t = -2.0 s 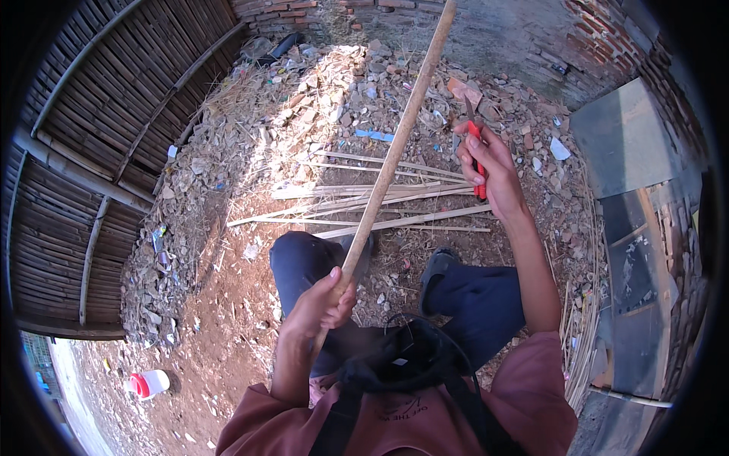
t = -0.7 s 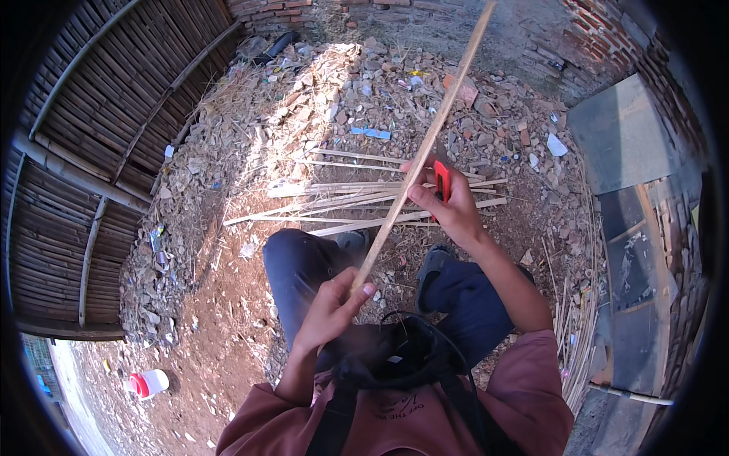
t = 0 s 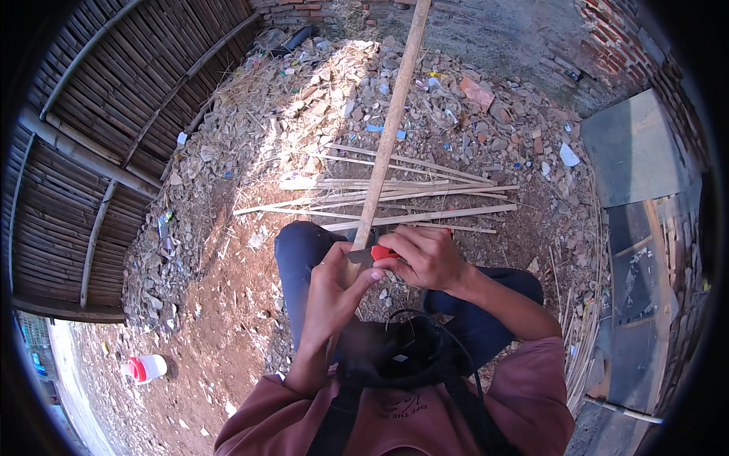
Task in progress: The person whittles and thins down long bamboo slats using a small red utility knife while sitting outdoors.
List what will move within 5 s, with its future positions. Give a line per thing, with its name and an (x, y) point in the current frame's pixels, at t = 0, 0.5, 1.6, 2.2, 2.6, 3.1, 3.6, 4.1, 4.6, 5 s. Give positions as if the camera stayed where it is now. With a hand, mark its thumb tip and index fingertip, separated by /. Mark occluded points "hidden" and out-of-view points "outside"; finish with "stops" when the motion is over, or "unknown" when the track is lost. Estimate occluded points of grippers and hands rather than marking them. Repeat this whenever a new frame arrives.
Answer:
long bamboo slat: (379, 171) (380, 173) (376, 171) (373, 170) (378, 170) (404, 186) (383, 175) (379, 174) stops
red utility knife: (390, 251) (390, 251) (392, 239) (391, 238) (404, 218) (468, 136) (462, 166) (391, 251) (386, 257) (384, 253)
left hand: (381, 267)/(367, 253) (381, 265)/(368, 253) (380, 252)/(365, 253) (377, 252)/(356, 263) (376, 263)/(354, 276) (377, 285)/(358, 294) (370, 264)/(358, 273) (384, 269)/(366, 259) (384, 268)/(371, 263) (381, 262)/(370, 256)
right hand: (376, 264)/(383, 243) (378, 265)/(380, 243) (381, 250)/(383, 230) (378, 247)/(382, 227) (389, 228)/(397, 207) (458, 137)/(460, 132) (449, 173)/(452, 170) (378, 263)/(384, 242) (376, 269)/(378, 250) (376, 264)/(377, 246)

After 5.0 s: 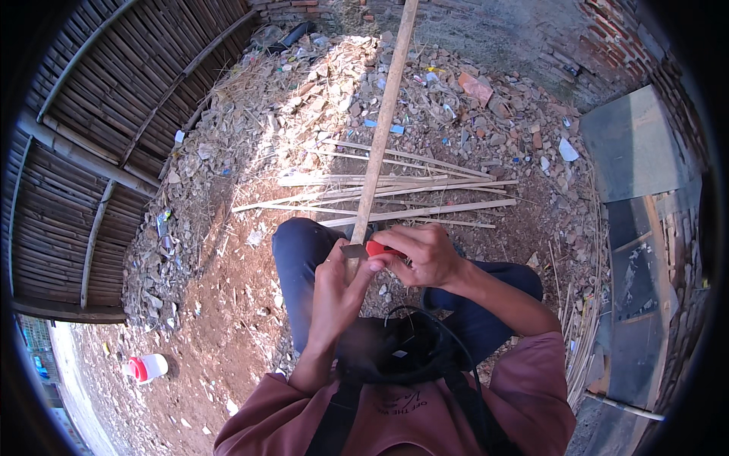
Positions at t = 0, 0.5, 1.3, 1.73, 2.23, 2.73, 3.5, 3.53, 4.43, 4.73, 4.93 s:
long bamboo slat: (372, 171) (373, 171) (377, 171) (374, 170) (388, 194) (376, 176) stops
red utility knife: (383, 249) (385, 239) (389, 229) (387, 227) (484, 127) (435, 182) (384, 253) (384, 253) (382, 247) stops
left hand: (380, 258)/(369, 253) (380, 249)/(367, 247) (373, 243)/(351, 255) (368, 243)/(351, 256) (371, 281)/(349, 292) (366, 260)/(355, 269) (378, 264)/(365, 256) (378, 263)/(364, 255) (375, 255)/(362, 257) stops
right hand: (374, 260)/(376, 242) (375, 253)/(378, 234) (379, 239)/(384, 228) (377, 238)/(380, 225) (475, 130)/(473, 128) (425, 190)/(429, 180) (374, 265)/(377, 247) (374, 265)/(377, 246) (372, 257)/(377, 244) stops

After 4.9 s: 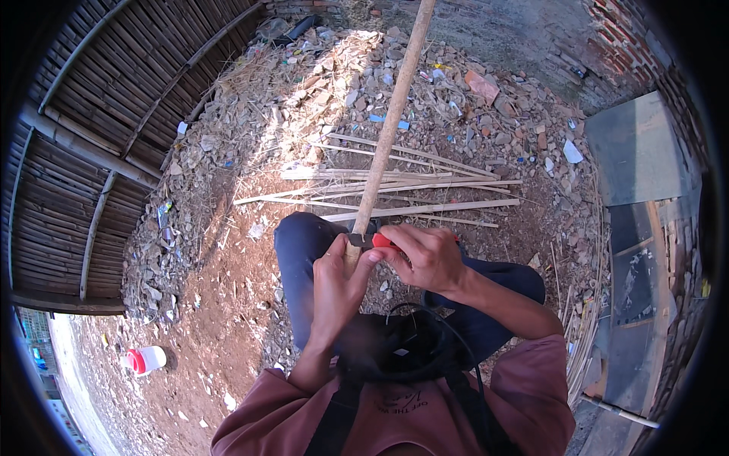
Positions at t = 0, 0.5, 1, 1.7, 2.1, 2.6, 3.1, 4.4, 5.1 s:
long bamboo slat: (377, 171) (375, 172) (394, 177) (392, 183) (397, 184) (378, 169) stops
red utility knife: (390, 239) (391, 238) (435, 175) (489, 142) (447, 166) (390, 243) (386, 248) (386, 247) (393, 231)
left hand: (378, 248)/(363, 256) (378, 247)/(360, 256) (386, 265)/(362, 278) (370, 269)/(357, 282) (365, 263)/(375, 289) (385, 265)/(380, 266) (382, 260)/(377, 263) (380, 256)/(377, 253) (383, 256)/(369, 260)
right hand: (378, 250)/(384, 237) (378, 248)/(387, 234) (420, 182)/(427, 171) (478, 136)/(484, 138) (437, 171)/(438, 168) (380, 255)/(385, 237) (378, 256)/(381, 240) (380, 253)/(383, 241) (381, 242)/(390, 229)

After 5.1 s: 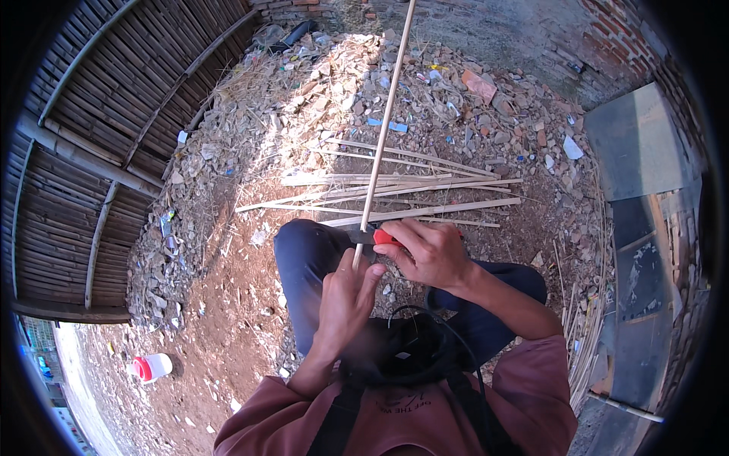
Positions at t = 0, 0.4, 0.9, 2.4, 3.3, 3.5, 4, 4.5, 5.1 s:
long bamboo slat: (375, 173) (375, 177) (374, 183) (379, 221) (400, 196) (396, 188) (369, 181) stops
red utility knife: (390, 236) (395, 225) (394, 222) (448, 173) (446, 176) (414, 207) (380, 256) stops
left hand: (381, 261)/(367, 265) (379, 269)/(360, 279) (374, 279)/(353, 290) (349, 271)/(357, 305) (379, 279)/(369, 275) (385, 277)/(371, 266) (384, 270)/(367, 251) (381, 269)/(365, 253) (381, 264)/(367, 257)
right hand: (378, 247)/(386, 234) (382, 237)/(391, 222) (383, 235)/(389, 217) (431, 163)/(417, 156) (420, 181)/(415, 177) (403, 214)/(404, 205) (370, 269)/(377, 249) (370, 268)/(376, 250) (372, 262)/(378, 247)

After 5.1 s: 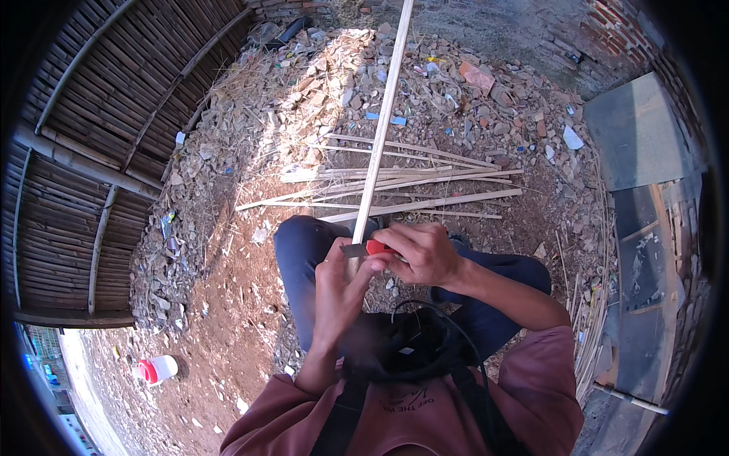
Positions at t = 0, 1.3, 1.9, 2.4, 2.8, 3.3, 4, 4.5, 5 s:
long bamboo slat: (372, 173) (368, 176) (368, 200) (380, 219) (377, 236) (372, 250) (354, 246) (344, 226) (406, 201)
red utility knife: (383, 247) (388, 226) (411, 181) (448, 125) (450, 115) (452, 116) (484, 123) (475, 115) (464, 149)
left hand: (382, 258)/(368, 252) (379, 258)/(354, 273) (373, 281)/(348, 294) (371, 311)/(343, 318) (365, 324)/(338, 331) (362, 331)/(334, 337) (344, 330)/(319, 337) (325, 279)/(332, 296) (358, 264)/(365, 301)
right hand: (373, 257)/(379, 242) (375, 238)/(386, 224) (399, 190)/(407, 179) (438, 131)/(442, 127) (443, 118)/(445, 116) (446, 118)/(449, 116) (481, 122)/(486, 126) (468, 123)/(468, 125) (437, 146)/(424, 134)

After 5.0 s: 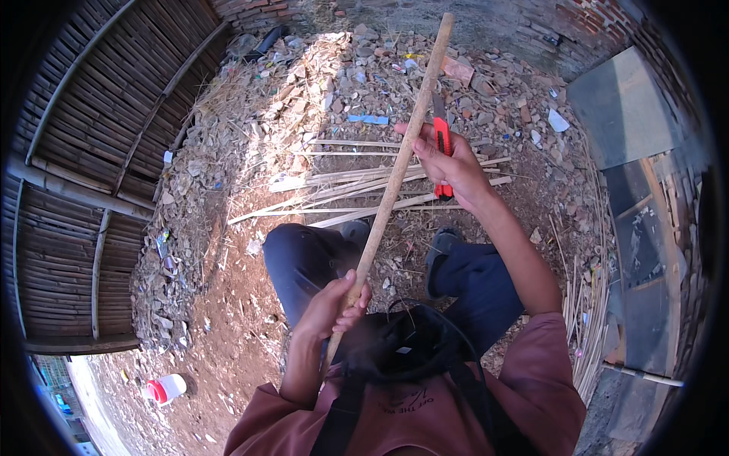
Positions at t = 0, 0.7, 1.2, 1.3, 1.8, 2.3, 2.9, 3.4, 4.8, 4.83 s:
long bamboo slat: (388, 199) (402, 190) (385, 180) (373, 170) (354, 167) (344, 170) stops
red utility knife: (442, 142) (453, 142) (450, 136) (434, 145) (368, 247) (364, 248) (364, 246) (365, 238) stops
left hand: (347, 266)/(358, 302) (360, 283)/(367, 297) (366, 276)/(360, 277) (368, 273)/(360, 271) (368, 263)/(354, 252) (361, 261)/(350, 247) (361, 256)/(350, 250) (363, 257)/(348, 256) stops
right hand: (414, 142)/(401, 131) (425, 140)/(411, 132) (439, 126)/(423, 119) (421, 153)/(417, 140) (357, 263)/(360, 236) (357, 262)/(350, 235) (358, 255)/(351, 229) (359, 251)/(352, 223) stops

